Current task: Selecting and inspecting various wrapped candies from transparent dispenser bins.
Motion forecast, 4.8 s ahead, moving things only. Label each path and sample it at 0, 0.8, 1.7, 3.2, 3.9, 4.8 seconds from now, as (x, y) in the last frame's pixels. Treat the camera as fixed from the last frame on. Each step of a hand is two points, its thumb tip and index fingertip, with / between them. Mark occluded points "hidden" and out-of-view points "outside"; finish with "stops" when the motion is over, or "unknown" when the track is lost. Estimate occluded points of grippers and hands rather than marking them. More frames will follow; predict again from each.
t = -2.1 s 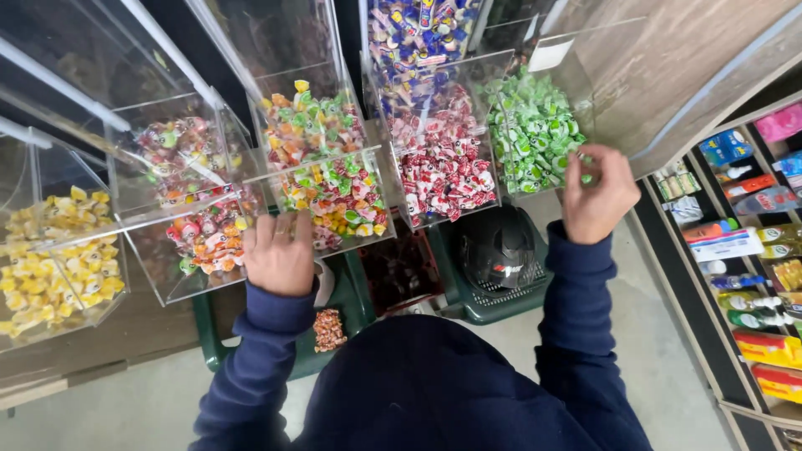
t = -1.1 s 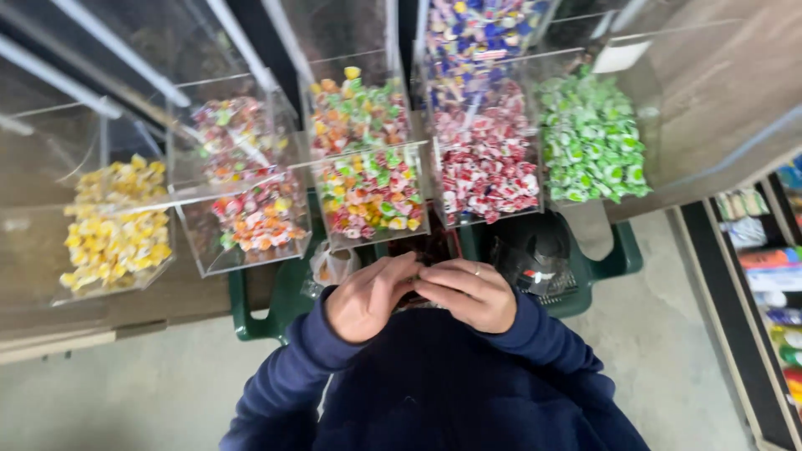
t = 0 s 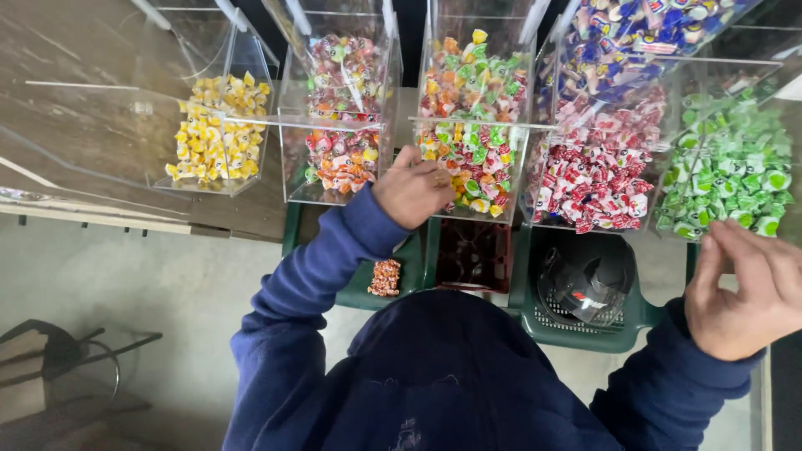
red and white wrapped candy: hidden (500, 280) (607, 162) hidden hidden hidden
left hand: (441, 198)/(444, 198) (487, 284)/(484, 272) (486, 215)/(491, 200) (359, 203)/(365, 191) (459, 199)/(469, 190) (472, 256)/(470, 240)
right hand: (722, 258)/(722, 243) (494, 282)/(508, 260) (621, 189)/(610, 170) (537, 212)/(536, 202) (502, 215)/(500, 205) (617, 191)/(634, 190)

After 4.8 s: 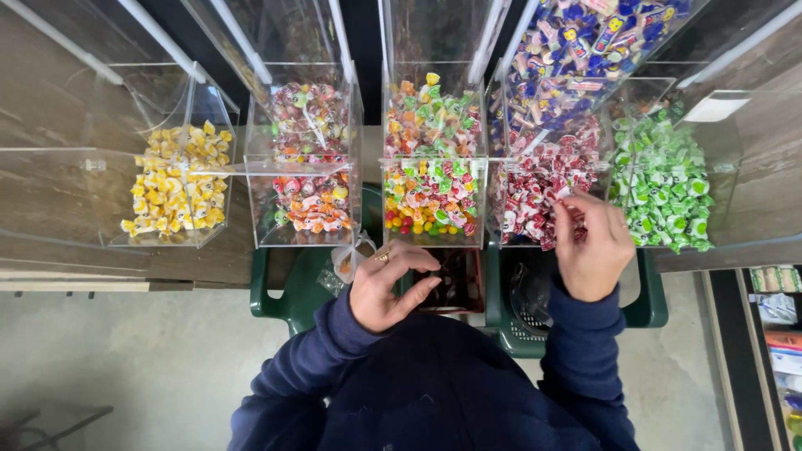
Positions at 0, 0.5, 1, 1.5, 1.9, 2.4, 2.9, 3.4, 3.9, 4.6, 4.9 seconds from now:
orange and white wrapped candy: hidden hidden (455, 263) (448, 290) (436, 291) (428, 287) (436, 297) (377, 260) hidden hidden hidden
green wrapped candy: hidden hidden hidden hidden hidden hidden hidden hidden hidden (476, 245) (490, 297)
left hand: (436, 280)/(432, 265) (417, 211)/(416, 207) (439, 269)/(442, 260) (428, 298)/(433, 292) (417, 301)/(417, 294) (408, 298)/(403, 285) (420, 305)/(423, 296) (352, 266)/(357, 258) (399, 221)/(408, 209) (463, 257)/(470, 245) (486, 310)/(488, 302)
right hand: (559, 203)/(572, 201) (554, 204)/(535, 184) (464, 289)/(467, 255) (443, 299)/(449, 281) (436, 298)/(442, 283) (432, 299)/(454, 281) (441, 307)/(446, 293) (468, 312)/(469, 292) (481, 301)/(481, 289) (494, 296)/(509, 272) (492, 299)/(499, 290)

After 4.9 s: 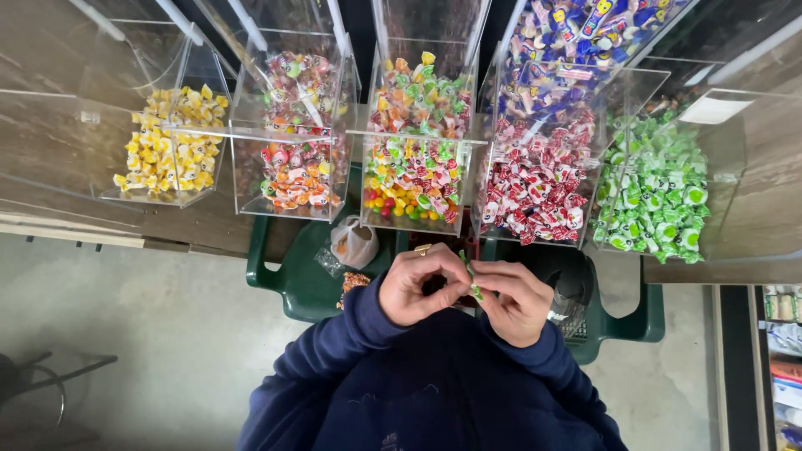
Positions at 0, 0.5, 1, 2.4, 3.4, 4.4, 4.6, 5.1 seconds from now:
green wrapped candy: (471, 281) (658, 204) hidden hidden hidden hidden hidden hidden
red and white wrapped candy: hidden hidden hidden hidden hidden hidden (461, 234) (561, 192)
left hand: (463, 292)/(466, 284) (405, 246)/(403, 238) (433, 202)/(431, 194) (282, 192)/(276, 189) (434, 261)/(453, 251) (439, 191)/(449, 177) (463, 242)/(466, 227) (425, 204)/(438, 196)
right hand: (475, 284)/(482, 275) (665, 211)/(673, 200) (614, 252)/(631, 233) (491, 249)/(500, 240) (465, 265)/(478, 249) (526, 198)/(521, 184) (476, 249)/(490, 227) (568, 201)/(561, 189)

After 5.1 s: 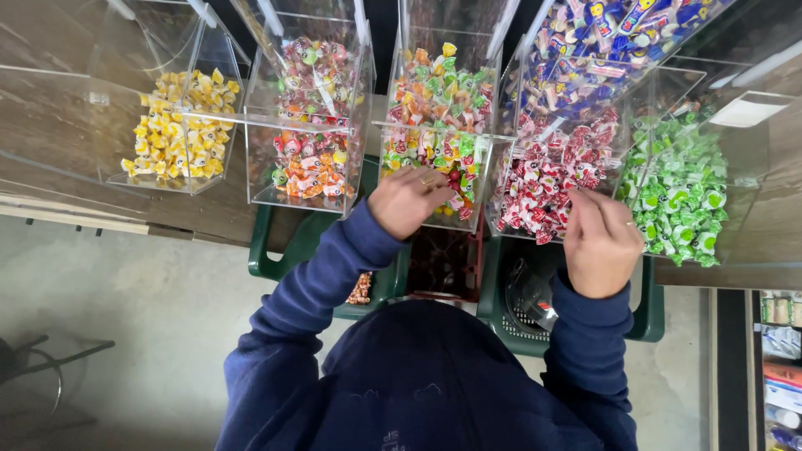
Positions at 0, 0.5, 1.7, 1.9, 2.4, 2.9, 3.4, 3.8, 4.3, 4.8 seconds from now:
green wrapped candy: hidden hidden hidden hidden (473, 260) (692, 241) hidden hidden hidden hidden
green wrapped candy: hidden hidden hidden hidden hidden hidden hidden hidden (476, 294) (695, 222)
left hand: (434, 202)/(447, 193) (446, 205)/(455, 195) (439, 201)/(447, 195) (443, 199)/(446, 192) (472, 271)/(481, 250) (444, 277)/(441, 256) (443, 209)/(459, 197) (466, 207)/(463, 198) (453, 294)/(458, 280) (422, 204)/(436, 196)
right hand: (579, 201)/(574, 189) (563, 202)/(569, 195) (572, 191)/(565, 181) (574, 181)/(574, 176) (478, 269)/(485, 252) (688, 226)/(695, 224) (681, 245)/(670, 224) (621, 280)/(614, 268) (480, 302)/(484, 291) (706, 224)/(702, 218)

